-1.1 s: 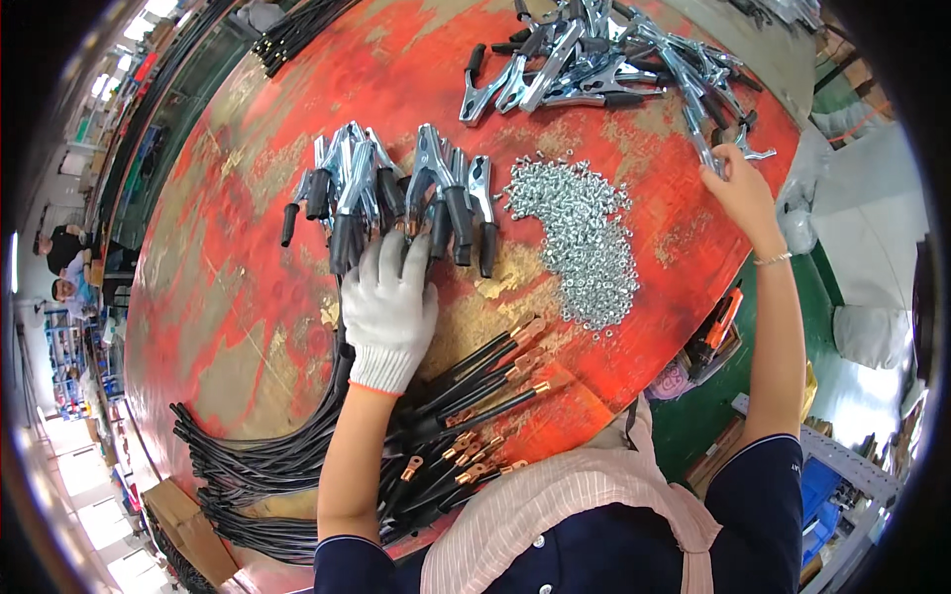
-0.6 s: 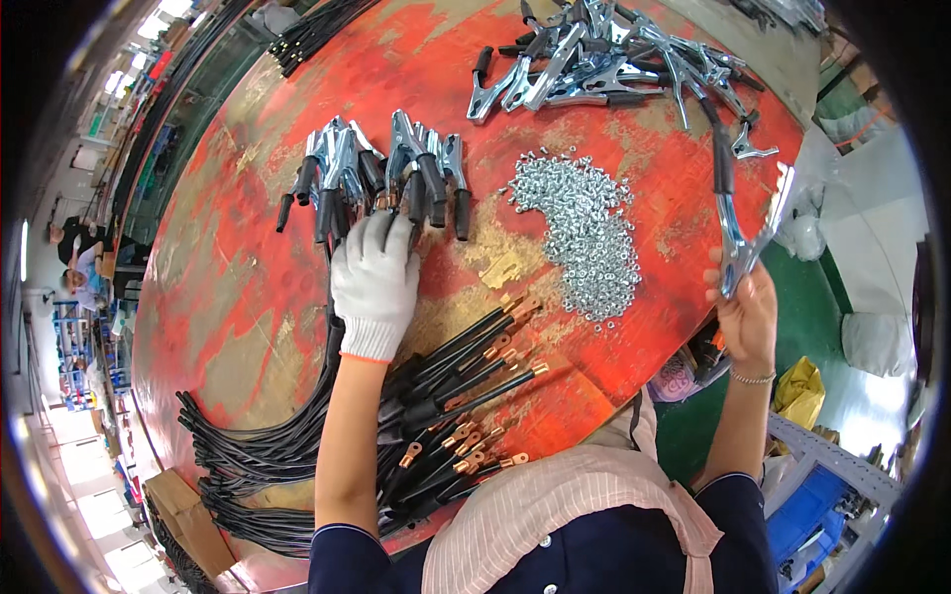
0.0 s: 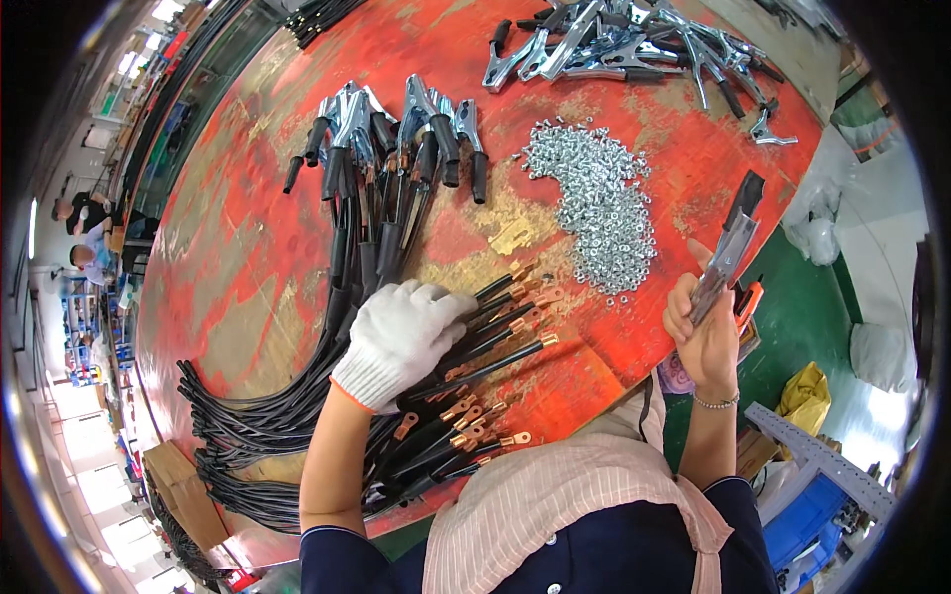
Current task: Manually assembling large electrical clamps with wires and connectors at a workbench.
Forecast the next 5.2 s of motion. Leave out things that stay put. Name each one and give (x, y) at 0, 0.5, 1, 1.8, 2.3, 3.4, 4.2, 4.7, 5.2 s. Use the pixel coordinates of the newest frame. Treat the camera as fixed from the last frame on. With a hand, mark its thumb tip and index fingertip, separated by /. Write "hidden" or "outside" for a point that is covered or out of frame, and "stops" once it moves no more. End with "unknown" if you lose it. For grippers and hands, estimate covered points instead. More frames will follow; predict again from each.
silver spring clamp with one black grip: (728, 252) (697, 269) (645, 251) (579, 270) (584, 258) (613, 260) (556, 196) (514, 195) (532, 205)
black cable with copper lug: hidden (452, 291) (475, 279) (483, 298) (493, 283) (388, 334) stops
left hand: (460, 325)/(464, 307) (466, 294)/(469, 301) (493, 277)/(499, 282) (508, 294)/(510, 301) (512, 282)/(520, 269) (526, 282)/(543, 276) (502, 250)/(503, 212) (486, 233)/(507, 215) (497, 247)/(512, 225)
right hand: (731, 283)/(689, 243) (725, 292)/(690, 249) (682, 239)/(668, 212) (595, 268)/(596, 223) (599, 231)/(584, 205) (571, 254)/(570, 219) (593, 231)/(593, 204) (594, 293)/(597, 283) (594, 295)/(597, 284)

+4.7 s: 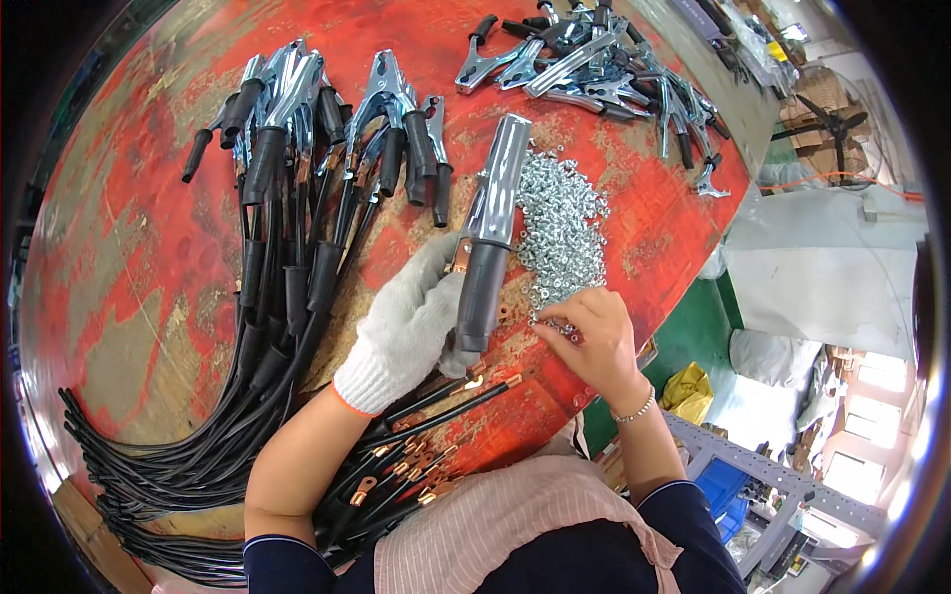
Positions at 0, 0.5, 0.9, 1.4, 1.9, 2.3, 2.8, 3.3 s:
silver spring clamp with one black grip: (493, 226) (509, 239) (557, 262) stops
small silver nut: (533, 318) (533, 317) (521, 304) (500, 281) stops
left hand: (463, 270)/(474, 244) (468, 285)/(475, 255) (487, 310)/(490, 268) (486, 310)/(486, 265) (485, 311)/(489, 266) (484, 309)/(488, 273) (483, 310)/(488, 265) (486, 315)/(480, 272)
right hand: (544, 329)/(549, 319) (544, 330)/(549, 320) (544, 302)/(549, 292) (507, 290)/(515, 275) (502, 291)/(513, 273) (501, 290)/(511, 271) stops

